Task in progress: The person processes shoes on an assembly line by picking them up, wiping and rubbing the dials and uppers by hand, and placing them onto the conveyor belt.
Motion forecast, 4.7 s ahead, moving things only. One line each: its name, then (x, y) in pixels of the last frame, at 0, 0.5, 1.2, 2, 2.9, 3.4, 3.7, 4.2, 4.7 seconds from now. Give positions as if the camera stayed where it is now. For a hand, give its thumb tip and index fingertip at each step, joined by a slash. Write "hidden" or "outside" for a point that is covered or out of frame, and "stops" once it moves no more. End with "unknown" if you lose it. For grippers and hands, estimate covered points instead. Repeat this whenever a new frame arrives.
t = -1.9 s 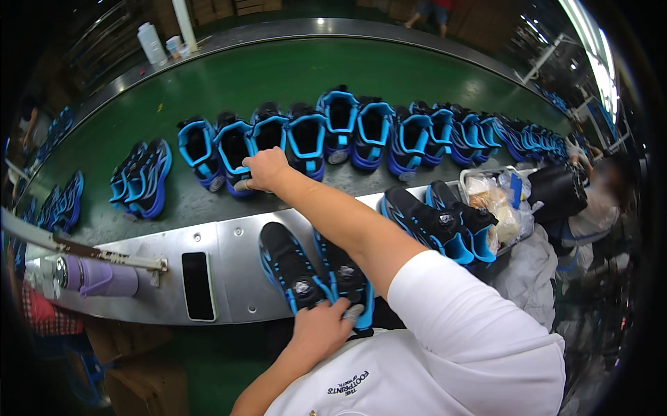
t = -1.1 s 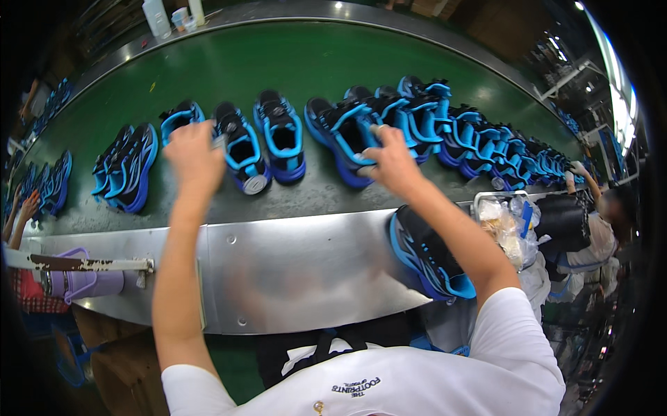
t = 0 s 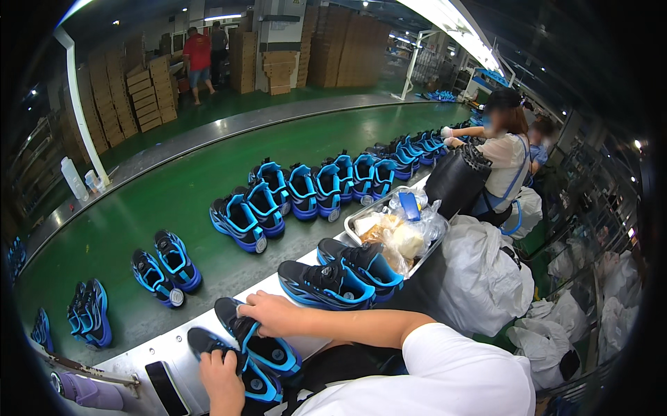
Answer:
black and blue sneaker: (231, 364) (238, 363) (245, 358) (245, 350) (248, 347) (254, 344) (256, 345) (258, 342) (260, 340)
black and blue sneaker: (256, 336) (259, 334) (264, 330) (262, 321) (270, 317) (276, 317) (275, 318) (278, 316) (282, 312)
left hand: (234, 375)/(232, 359) (247, 385)/(251, 371) (249, 377)/(245, 357) (246, 356)/(239, 343) (245, 347)/(243, 344) (255, 352)/(246, 339) (257, 347)/(246, 338) (257, 345)/(249, 335) (256, 343)/(248, 332)
right hand: (263, 331)/(237, 313) (275, 341)/(252, 333) (281, 344)/(257, 335) (268, 343)/(265, 339) (267, 340)/(255, 322) (276, 327)/(263, 326) (271, 327)/(256, 317) (275, 325)/(257, 319) (277, 319)/(260, 311)

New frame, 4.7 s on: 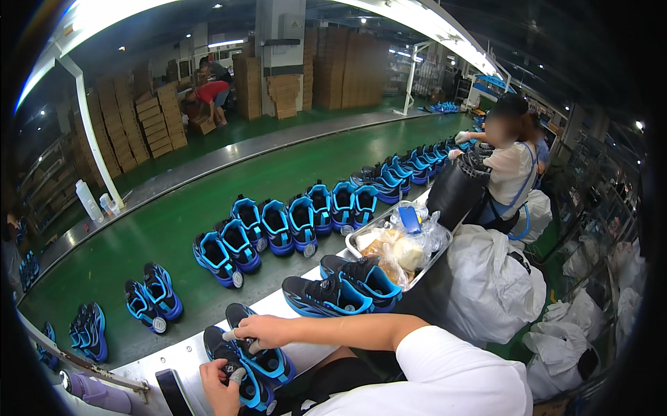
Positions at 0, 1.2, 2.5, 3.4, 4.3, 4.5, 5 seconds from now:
black and blue sneaker: (258, 343) (239, 343) (241, 340) (241, 340) (231, 351) stops
left hand: (234, 371)/(226, 361) (263, 359)/(269, 352) (268, 359)/(275, 353) (265, 359)/(271, 352) (228, 381)/(221, 359) (233, 378)/(226, 363) (234, 382)/(229, 365)
right hand: (254, 350)/(237, 342) (258, 352)/(238, 342) (257, 351)/(234, 341) (253, 323)/(240, 308) (219, 327)/(214, 321) (218, 336)/(208, 329) (214, 340)/(201, 332)

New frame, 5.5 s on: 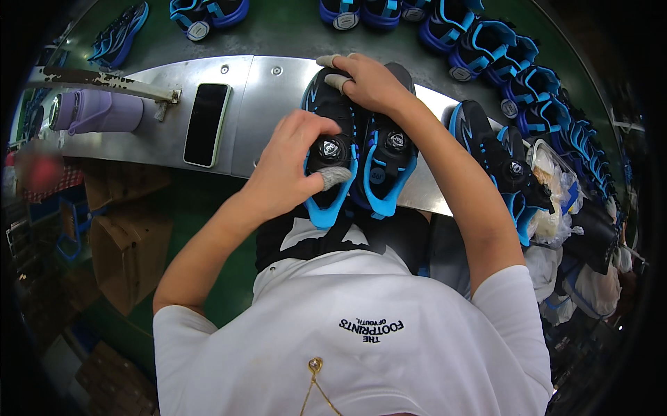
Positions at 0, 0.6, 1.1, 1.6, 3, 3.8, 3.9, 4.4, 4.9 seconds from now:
black and blue sneaker: (329, 146) (328, 144) (325, 146) (326, 143) (325, 130) (249, 15) outside outside outside
black and blue sneaker: (391, 142) (391, 142) (391, 142) (391, 142) (387, 133) (322, 16) outside outside outside
black and blue sneaker: (340, 11) (340, 11) (340, 11) (340, 11) (340, 11) outside outside (320, 132) (323, 144)
black and blue sneaker: (381, 12) (381, 12) (381, 12) (381, 12) (381, 12) outside outside (385, 133) (383, 145)
left hand: (334, 168)/(346, 130) (332, 163)/(325, 137) (324, 163)/(339, 148) (318, 151)/(317, 131) (361, 229)/(377, 214) (323, 56)/(319, 32) (261, 0)/outside (312, 157)/(298, 114) (315, 141)/(337, 118)
right hand: (331, 79)/(321, 60) (328, 79)/(321, 61) (325, 80)/(315, 63) (330, 167)/(330, 116) (306, 13)/outside outside (513, 55)/(505, 51) (357, 228)/(349, 197) (394, 140)/(390, 109)

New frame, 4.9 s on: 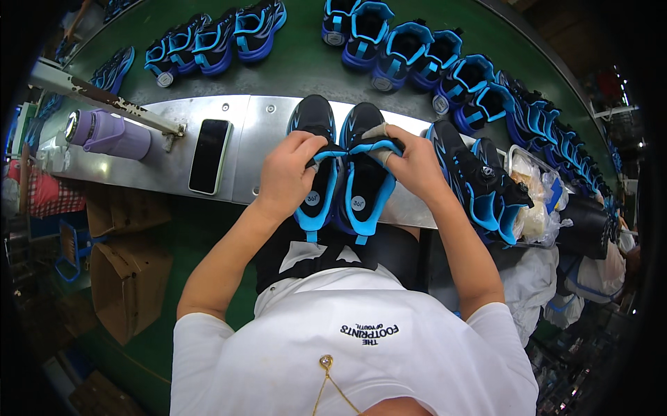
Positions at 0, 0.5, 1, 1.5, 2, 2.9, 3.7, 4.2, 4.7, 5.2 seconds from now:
black and blue sneaker: (313, 161) (314, 161) (315, 161) (310, 159) (311, 167) (321, 169) (325, 165) (332, 160) (329, 174) (315, 156)
black and blue sneaker: (366, 166) (363, 166) (363, 171) (361, 169) (359, 181) (367, 183) (372, 184) (382, 182) (378, 191) (365, 170)
left hand: (307, 167)/(324, 146) (314, 173)/(328, 168) (308, 183)/(330, 168) (334, 209)/(326, 167) (307, 174)/(311, 167) (312, 188)/(315, 167) (321, 174)/(320, 163) (323, 171)/(329, 156) (304, 182)/(317, 168) (349, 211)/(360, 209)
right hand: (375, 161)/(368, 135) (370, 165)/(364, 133) (385, 198)/(365, 171) (363, 197)/(354, 182) (333, 206)/(337, 175) (356, 197)/(347, 178) (365, 185)/(362, 167) (373, 194)/(369, 174) (369, 208)/(363, 178) (371, 195)/(369, 168)

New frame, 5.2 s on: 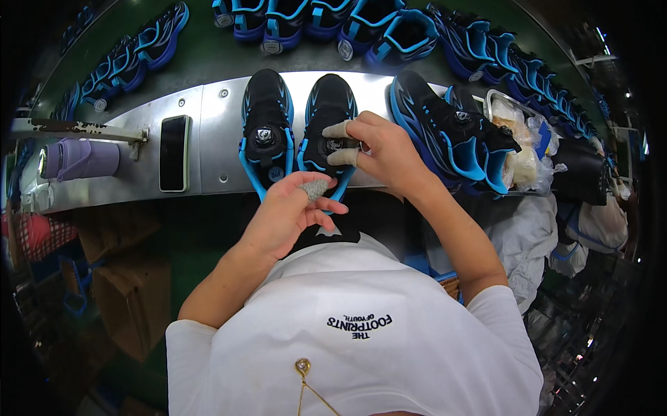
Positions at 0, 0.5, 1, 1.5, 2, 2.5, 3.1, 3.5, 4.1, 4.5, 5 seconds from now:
black and blue sneaker: (328, 135) (330, 138) (330, 139) (330, 138) (330, 138) (333, 145) (332, 145) (329, 140) (329, 142) (330, 152) (328, 150)
left hand: (316, 182)/(329, 178) (328, 174)/(342, 171) (337, 175)/(348, 174) (334, 174)/(346, 176) (337, 176)/(349, 178) (314, 156)/(313, 144) (323, 166)/(328, 145) (329, 194)/(343, 182) (339, 202)/(349, 193) (277, 160)/(283, 128) (271, 152)/(280, 119)
right hand: (340, 161)/(332, 133) (341, 164)/(328, 143) (335, 162)/(331, 138) (341, 156)/(325, 133) (338, 164)/(323, 145) (340, 169)/(336, 112) (341, 173)/(335, 121) (341, 163)/(327, 134) (343, 166)/(331, 139) (307, 107)/(303, 95) (287, 101)/(279, 91)

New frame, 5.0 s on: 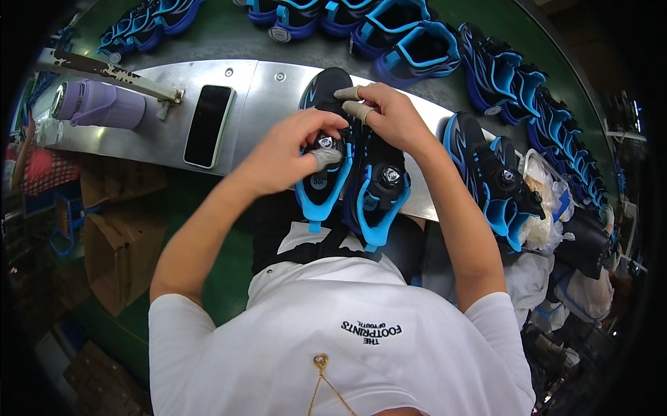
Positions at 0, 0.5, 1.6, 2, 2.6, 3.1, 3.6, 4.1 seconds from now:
black and blue sneaker: (325, 144) (326, 146) (324, 143) (338, 144) (338, 141) (295, 93) outside (342, 2)
black and blue sneaker: (379, 175) (379, 175) (379, 175) (387, 193) (382, 175) (357, 122) (390, 20) (392, 14)
black and blue sneaker: (346, 16) (346, 16) (346, 16) outside (332, 0) (329, 25) (464, 48) (446, 27)
black and blue sneaker: (389, 25) (389, 25) (389, 25) (389, 25) (389, 25) (393, 17) (493, 48) (482, 29)
black and blue sneaker: (419, 53) (419, 53) (419, 53) (419, 53) (419, 53) (426, 44) (515, 59) (504, 59)
left hand: (326, 160)/(343, 128) (324, 161)/(336, 129) (332, 169)/(331, 149) (350, 244)/(396, 214) (348, 238)/(358, 213) (331, 163)/(322, 133) (369, 48)/(374, 29) outside
right hand: (350, 109)/(343, 95) (351, 104)/(344, 92) (365, 42)/(367, 32) (317, 26)/(341, 6) (335, 36)/(339, 9) (358, 60)/(351, 49) (503, 89)/(487, 56) (241, 35)/(251, 8)

